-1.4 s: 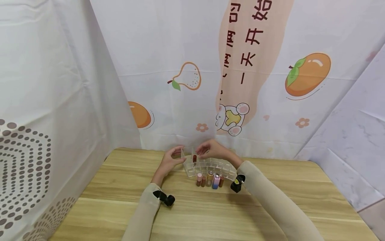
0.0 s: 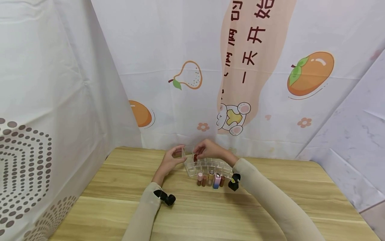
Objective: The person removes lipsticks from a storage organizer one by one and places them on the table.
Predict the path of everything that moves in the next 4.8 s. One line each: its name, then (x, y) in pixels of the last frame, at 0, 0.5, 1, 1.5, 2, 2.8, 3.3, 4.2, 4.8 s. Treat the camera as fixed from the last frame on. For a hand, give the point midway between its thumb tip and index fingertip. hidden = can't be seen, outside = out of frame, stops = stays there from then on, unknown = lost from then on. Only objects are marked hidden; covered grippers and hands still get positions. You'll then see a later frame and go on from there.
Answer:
dark red lipstick: (196, 157) (196, 157) (195, 157) (196, 157) (196, 157) (200, 155) (207, 154) (225, 152) (233, 156)
right hand: (194, 158) (194, 158) (194, 159) (195, 159) (196, 158) (200, 153) (207, 152) (226, 150) (234, 155)

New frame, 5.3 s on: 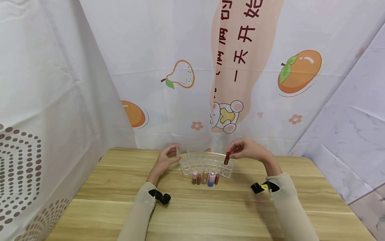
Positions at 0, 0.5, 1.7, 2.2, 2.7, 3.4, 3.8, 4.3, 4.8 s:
dark red lipstick: (227, 159) (227, 164) (224, 171) (224, 172) (224, 172) (224, 173) (224, 174) (224, 176) (223, 177)
right hand: (228, 156) (228, 162) (225, 170) (225, 171) (225, 171) (225, 172) (225, 173) (225, 175) (224, 177)

